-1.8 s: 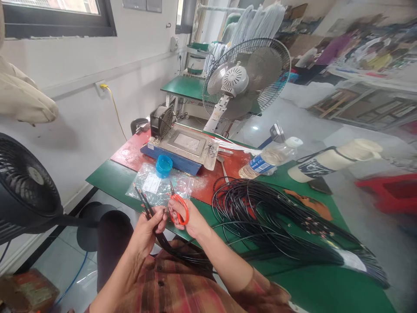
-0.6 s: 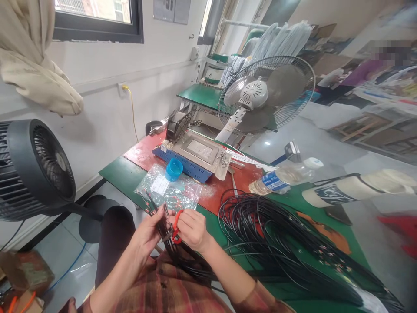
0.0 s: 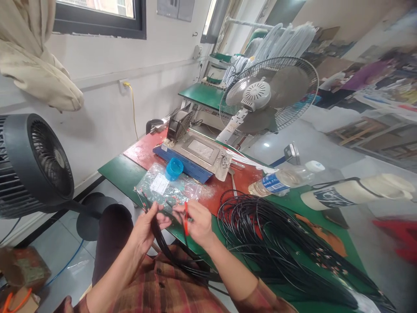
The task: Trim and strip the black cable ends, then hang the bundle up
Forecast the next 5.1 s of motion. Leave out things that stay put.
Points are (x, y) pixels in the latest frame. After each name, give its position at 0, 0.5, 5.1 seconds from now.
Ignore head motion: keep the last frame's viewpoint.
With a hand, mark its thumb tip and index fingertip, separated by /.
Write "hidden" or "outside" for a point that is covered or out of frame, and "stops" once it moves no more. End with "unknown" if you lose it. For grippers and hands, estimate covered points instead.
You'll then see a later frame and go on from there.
red-handled scissors: (186, 216) (188, 165) (211, 139)
single black cable: (181, 217) (194, 193) (218, 180)
left hand: (167, 203)/(170, 209) (161, 219)/(163, 211) unknown
right hand: (186, 211)/(182, 209) (190, 165)/(190, 167) (216, 143)/(214, 143)

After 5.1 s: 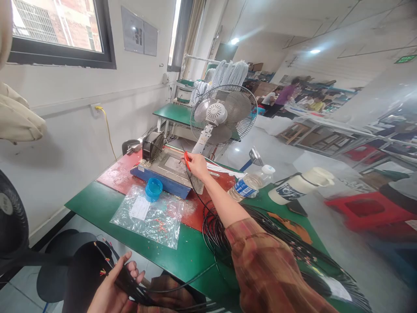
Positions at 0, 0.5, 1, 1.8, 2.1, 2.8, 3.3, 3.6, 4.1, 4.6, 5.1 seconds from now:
red-handled scissors: (186, 157) (186, 162) (199, 185) (229, 243) (173, 244) (169, 241) (173, 254) (173, 250) (175, 241) (169, 236) (169, 234)
small bunch of black cables: hidden (131, 286) (131, 297) (144, 298) (141, 308) (143, 291) (147, 281) (149, 277) (149, 272) (147, 278) (149, 280)
single black cable: hidden hidden hidden (152, 254) (153, 268) (151, 281) (152, 270) (153, 267) (154, 263) (154, 268) (156, 271)

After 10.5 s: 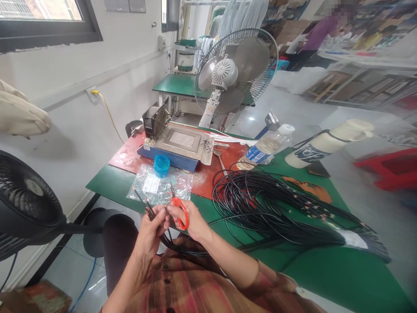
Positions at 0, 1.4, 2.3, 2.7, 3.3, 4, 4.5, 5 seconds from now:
red-handled scissors: (178, 210) (168, 225) (172, 162) (169, 162) (166, 165) (191, 129) (186, 132) (184, 131)
small bunch of black cables: (164, 239) (162, 245) (150, 251) (151, 250) (151, 251) hidden hidden (149, 247)
single black cable: (169, 234) (166, 237) (184, 194) (184, 193) (182, 197) (209, 165) (205, 167) (203, 165)
left hand: (174, 209)/(175, 217) (160, 204)/(166, 201) (152, 228)/(152, 223) stops
right hand: (175, 209)/(180, 214) (173, 223)/(167, 220) (176, 160)/(180, 167) (177, 161)/(179, 166) (177, 164)/(178, 168) (194, 128)/(196, 133) (190, 132)/(191, 134) (190, 131)/(191, 134)

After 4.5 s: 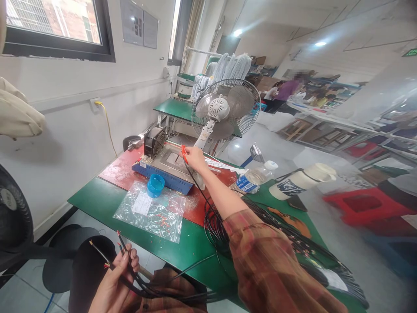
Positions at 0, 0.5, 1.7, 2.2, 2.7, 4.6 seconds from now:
red-handled scissors: (184, 153) (183, 152) (181, 152) (182, 153) (178, 157) (186, 165)
single black cable: (199, 190) (198, 188) (197, 188) (197, 189) (193, 194) (191, 208)
right hand: (189, 154)/(189, 156) (189, 153)/(189, 155) (188, 154)/(188, 156) (188, 154)/(188, 157) (184, 157)/(188, 161) (186, 163)/(187, 168)

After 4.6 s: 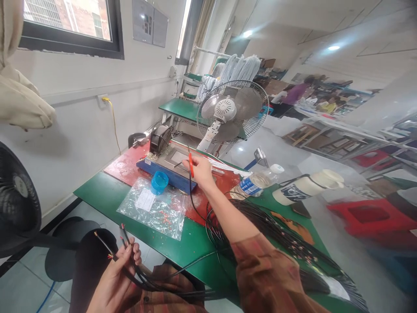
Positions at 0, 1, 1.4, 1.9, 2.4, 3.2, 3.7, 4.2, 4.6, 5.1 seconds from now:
red-handled scissors: (191, 163) (161, 246) (160, 253) (167, 250) (170, 252) (171, 253) (169, 257) (169, 254) (188, 243) (167, 264)
small bunch of black cables: hidden (150, 272) (148, 273) (148, 273) (148, 271) (148, 272) (148, 274) (149, 276) (150, 277) (151, 264)
single black cable: (194, 206) (155, 242) (154, 245) (156, 253) (154, 241) (155, 241) (152, 235) (152, 237) hidden hidden
right hand: (191, 161)/(192, 166) (169, 239)/(161, 236) (169, 247)/(162, 245) (171, 251)/(173, 250) (169, 261)/(170, 264) (171, 261)/(169, 264) (168, 260)/(172, 264) (167, 260)/(169, 266) (186, 239)/(183, 240) (169, 271)/(182, 274)

